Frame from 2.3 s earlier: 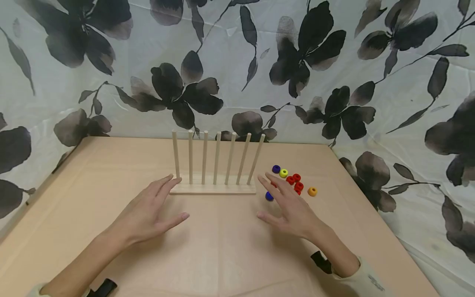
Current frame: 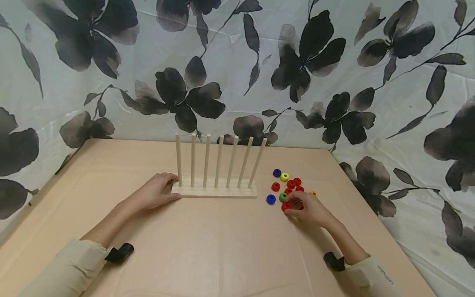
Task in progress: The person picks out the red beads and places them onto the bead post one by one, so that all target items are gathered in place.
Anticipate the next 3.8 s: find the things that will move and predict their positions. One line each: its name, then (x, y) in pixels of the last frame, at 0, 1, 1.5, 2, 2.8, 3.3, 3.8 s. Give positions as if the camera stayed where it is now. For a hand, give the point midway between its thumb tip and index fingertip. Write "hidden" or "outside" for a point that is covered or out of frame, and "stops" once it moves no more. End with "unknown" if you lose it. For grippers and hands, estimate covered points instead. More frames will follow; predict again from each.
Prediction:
red bead: (286, 207) (282, 185) (278, 174) (273, 162) (264, 151) (254, 142) (245, 139)
right hand: (285, 209) (281, 188) (278, 175) (273, 164) (265, 153) (254, 145) (245, 140)

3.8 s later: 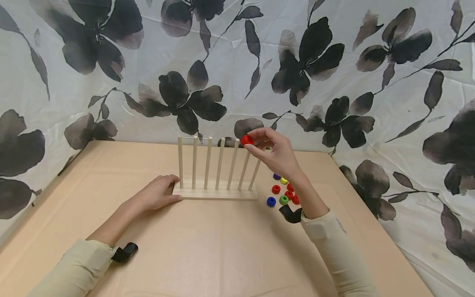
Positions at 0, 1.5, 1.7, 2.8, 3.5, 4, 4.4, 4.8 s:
red bead: (246, 141) (229, 188) stops
right hand: (246, 143) (243, 146) (244, 150) (251, 174) (265, 182) (275, 188) (287, 194) (298, 202)

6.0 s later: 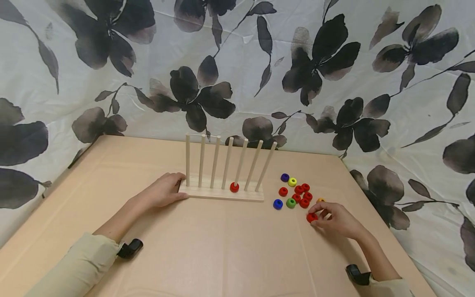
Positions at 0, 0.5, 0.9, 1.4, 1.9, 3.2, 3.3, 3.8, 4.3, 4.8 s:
red bead: (312, 218) (310, 216) (310, 203) (305, 193) (300, 186) (287, 176) (285, 172) (271, 151) (260, 137) (250, 137)
right hand: (311, 221) (310, 218) (310, 207) (305, 195) (298, 187) (287, 178) (285, 174) (271, 153) (259, 139) (248, 139)

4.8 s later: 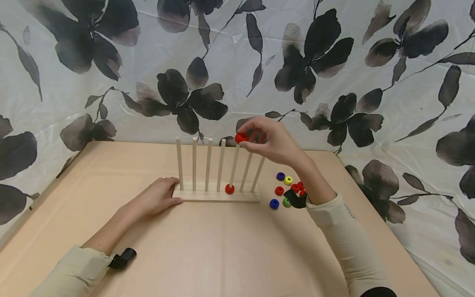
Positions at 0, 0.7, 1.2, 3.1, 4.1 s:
red bead: (242, 139) (231, 185) stops
right hand: (240, 140) (240, 143) (248, 150) (275, 181) (280, 192)

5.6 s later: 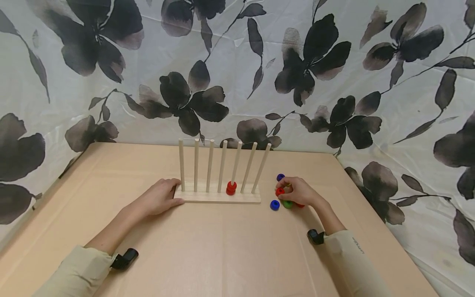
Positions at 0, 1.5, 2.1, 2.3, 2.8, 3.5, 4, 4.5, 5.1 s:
red bead: (280, 192) (283, 175) (282, 169) (281, 168) (279, 165) (267, 156) (256, 148) (246, 143) (242, 141)
right hand: (277, 194) (280, 177) (280, 172) (279, 170) (277, 168) (265, 159) (252, 150) (242, 145) (238, 144)

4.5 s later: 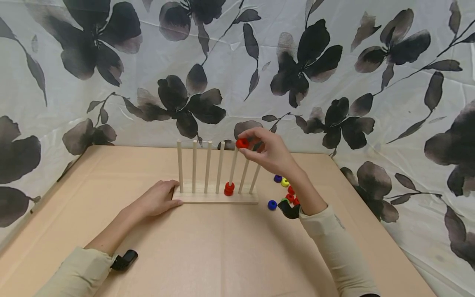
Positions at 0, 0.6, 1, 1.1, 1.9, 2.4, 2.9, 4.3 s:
red bead: (243, 144) (239, 142) (230, 181) stops
right hand: (239, 145) (235, 144) (234, 147) (234, 147) (247, 162) (252, 170) (256, 176) (282, 196)

